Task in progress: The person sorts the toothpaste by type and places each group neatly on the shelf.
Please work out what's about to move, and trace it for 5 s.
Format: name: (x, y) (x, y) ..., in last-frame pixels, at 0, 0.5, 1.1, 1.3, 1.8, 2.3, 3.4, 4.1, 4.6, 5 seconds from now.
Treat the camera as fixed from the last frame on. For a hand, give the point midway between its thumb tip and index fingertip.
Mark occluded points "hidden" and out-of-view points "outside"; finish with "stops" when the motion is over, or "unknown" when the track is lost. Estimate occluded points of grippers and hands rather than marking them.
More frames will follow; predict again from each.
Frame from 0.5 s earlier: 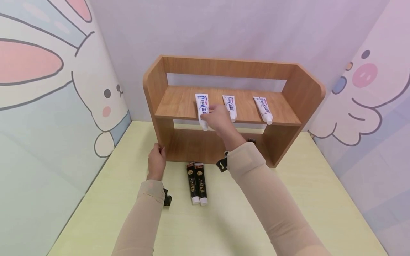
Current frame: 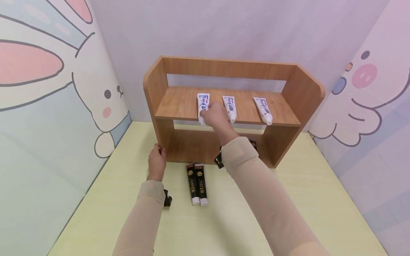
right hand: (204, 109) (201, 110) (200, 109) (200, 108) (204, 107) (205, 115) (205, 143) (208, 158) (206, 170) (204, 179)

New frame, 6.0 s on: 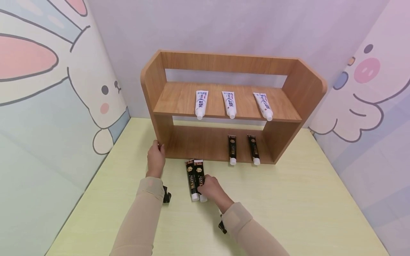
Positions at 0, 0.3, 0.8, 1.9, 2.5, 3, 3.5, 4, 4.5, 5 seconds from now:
black toothpaste tube: (201, 181) (201, 180) (201, 180) (203, 182) (205, 177) (207, 168) (210, 160) (210, 153) stops
right hand: (201, 187) (201, 187) (202, 187) (204, 187) (207, 181) (209, 171) (212, 164) (212, 157) (213, 154) (212, 152)

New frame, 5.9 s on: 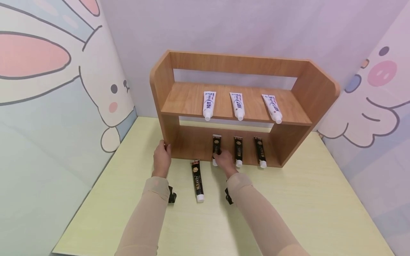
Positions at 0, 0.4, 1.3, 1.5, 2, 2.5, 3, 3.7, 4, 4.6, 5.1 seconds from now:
right hand: (218, 151) (218, 152) (218, 156) (216, 158) (212, 163) (208, 169) (205, 176) (200, 184) (199, 186) stops

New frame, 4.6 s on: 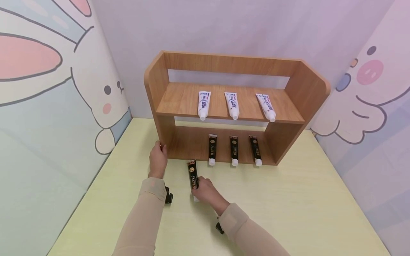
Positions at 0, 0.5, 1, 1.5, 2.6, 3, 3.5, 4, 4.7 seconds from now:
black toothpaste tube: (194, 181) (195, 181) (194, 180) (194, 177) (196, 159) (196, 156) (195, 153) (193, 151) (191, 149)
right hand: (195, 187) (195, 188) (196, 186) (196, 183) (196, 162) (197, 160) (196, 158) (193, 155) (190, 154)

